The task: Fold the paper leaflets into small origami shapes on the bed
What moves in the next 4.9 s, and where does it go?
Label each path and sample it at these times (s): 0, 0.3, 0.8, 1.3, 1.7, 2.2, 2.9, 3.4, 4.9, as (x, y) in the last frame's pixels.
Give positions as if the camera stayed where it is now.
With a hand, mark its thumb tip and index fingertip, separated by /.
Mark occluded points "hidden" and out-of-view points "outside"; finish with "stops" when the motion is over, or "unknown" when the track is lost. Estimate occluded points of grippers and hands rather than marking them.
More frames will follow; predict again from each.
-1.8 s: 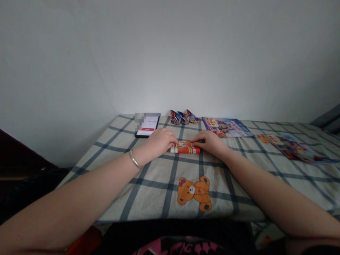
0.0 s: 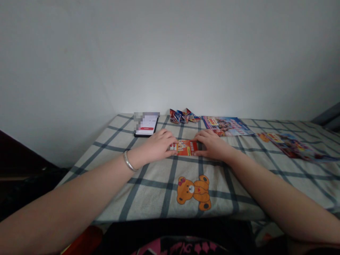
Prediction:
orange printed paper leaflet: (184, 147) (184, 147) (181, 148) (183, 147) (183, 147) (183, 144) (191, 141) (187, 138) (184, 140)
left hand: (176, 152)/(176, 145) (172, 155)/(176, 144) (173, 154)/(175, 146) (173, 154)/(176, 145) (173, 153)/(179, 141) (176, 152)/(183, 136) (177, 150)/(190, 147) (175, 146)/(185, 140) (177, 151)/(179, 149)
right hand: (193, 154)/(192, 142) (195, 154)/(192, 142) (188, 155)/(177, 157) (200, 153)/(191, 159) (195, 154)/(188, 148) (195, 150)/(189, 133) (200, 138)/(195, 137) (197, 143)/(189, 139) (194, 152)/(190, 155)

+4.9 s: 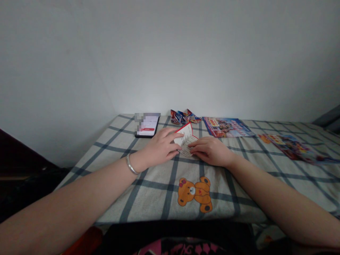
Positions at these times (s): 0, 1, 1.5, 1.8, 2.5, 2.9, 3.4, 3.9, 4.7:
left hand: (178, 152)/(180, 150) (179, 154)/(182, 155) (182, 160)/(186, 157) (180, 156)/(185, 154) (181, 156)/(185, 155) (181, 156)/(188, 151) (183, 157)/(189, 154) (183, 160)/(189, 154) (182, 159)/(186, 153)
right hand: (195, 153)/(191, 156) (193, 145)/(194, 147) (196, 144)/(196, 147) (195, 144)/(196, 147) (193, 142)/(194, 145) (193, 143)/(195, 145) (193, 143)/(195, 145) (194, 143)/(193, 143) (192, 148)/(192, 144)

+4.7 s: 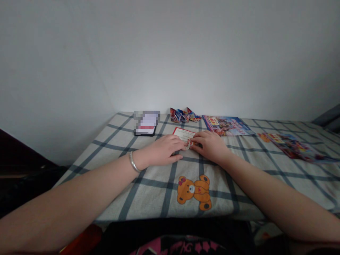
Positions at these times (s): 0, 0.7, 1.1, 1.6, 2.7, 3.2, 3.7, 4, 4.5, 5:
left hand: (182, 157)/(186, 152) (181, 156)/(187, 151) (182, 157)/(186, 151) (181, 155)/(186, 152) (181, 151)/(181, 151) (182, 152)/(181, 150) (174, 141)/(176, 140) (174, 138)/(176, 126) (178, 139)/(170, 124) (178, 143)/(172, 129)
right hand: (191, 146)/(192, 143) (193, 146)/(190, 145) (195, 149)/(190, 151) (203, 144)/(201, 146) (201, 142)/(203, 145) (194, 147)/(193, 148) (197, 142)/(193, 131) (194, 146)/(191, 132) (194, 144)/(192, 126) (195, 141)/(193, 141)

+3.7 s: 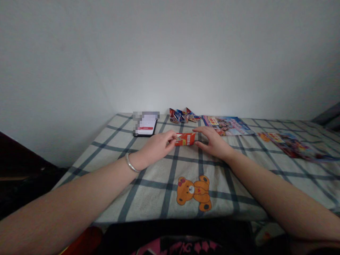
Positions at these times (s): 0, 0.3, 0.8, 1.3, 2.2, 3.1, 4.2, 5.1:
orange printed paper leaflet: (185, 139) (183, 133) (181, 133) (182, 139) (185, 139) (186, 140) (186, 143) (187, 144)
left hand: (173, 141)/(175, 141) (173, 139)/(175, 126) (177, 139)/(169, 124) (177, 143)/(170, 129) (169, 136)/(174, 129) (178, 154)/(183, 149) (177, 161)/(186, 160) (178, 161)/(189, 159)
right hand: (196, 142)/(192, 132) (193, 146)/(190, 132) (194, 144)/(191, 127) (194, 141)/(193, 141) (198, 141)/(199, 144) (201, 143)/(193, 140) (197, 147)/(196, 149) (193, 145)/(194, 146)

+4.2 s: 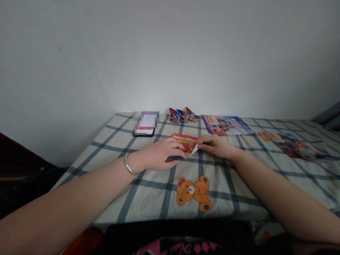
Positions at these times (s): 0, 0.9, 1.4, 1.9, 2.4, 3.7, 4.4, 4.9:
left hand: (177, 161)/(186, 160) (178, 161)/(188, 159) (179, 162)/(188, 159) (181, 163)/(189, 156) (178, 157)/(186, 152) (178, 156)/(186, 153) (177, 156)/(185, 153) (177, 154)/(182, 156)
right hand: (197, 147)/(195, 149) (193, 145)/(193, 145) (193, 145)/(194, 145) (193, 141)/(193, 141) (193, 146)/(188, 145) (199, 144)/(196, 145) (199, 137)/(199, 138) (201, 141)/(199, 141)

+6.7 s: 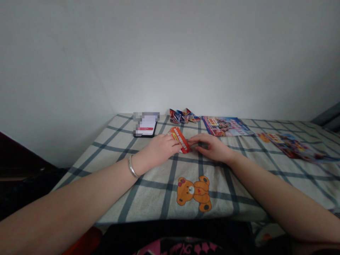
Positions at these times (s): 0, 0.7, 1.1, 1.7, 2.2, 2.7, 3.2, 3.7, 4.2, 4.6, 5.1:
orange printed paper leaflet: (180, 141) (183, 142) (187, 146) (185, 148) (184, 148) (185, 145) (184, 145) (185, 145) (185, 145) stops
left hand: (176, 148)/(181, 148) (174, 148)/(178, 150) (176, 146)/(182, 149) (176, 146)/(179, 148) (183, 159)/(182, 153) (178, 153)/(181, 150) (179, 155)/(182, 150) (181, 153)/(182, 150) (180, 152)/(182, 150) (180, 150)/(182, 149) (180, 146)/(176, 147)
right hand: (197, 147)/(188, 143) (198, 148)/(187, 140) (196, 146)/(188, 143) (195, 150)/(190, 150) (195, 149)/(194, 149) (192, 153)/(193, 153) (194, 154)/(192, 152) (191, 151)/(192, 152) (192, 152)/(192, 153) (188, 157)/(189, 151) (189, 146)/(189, 146)

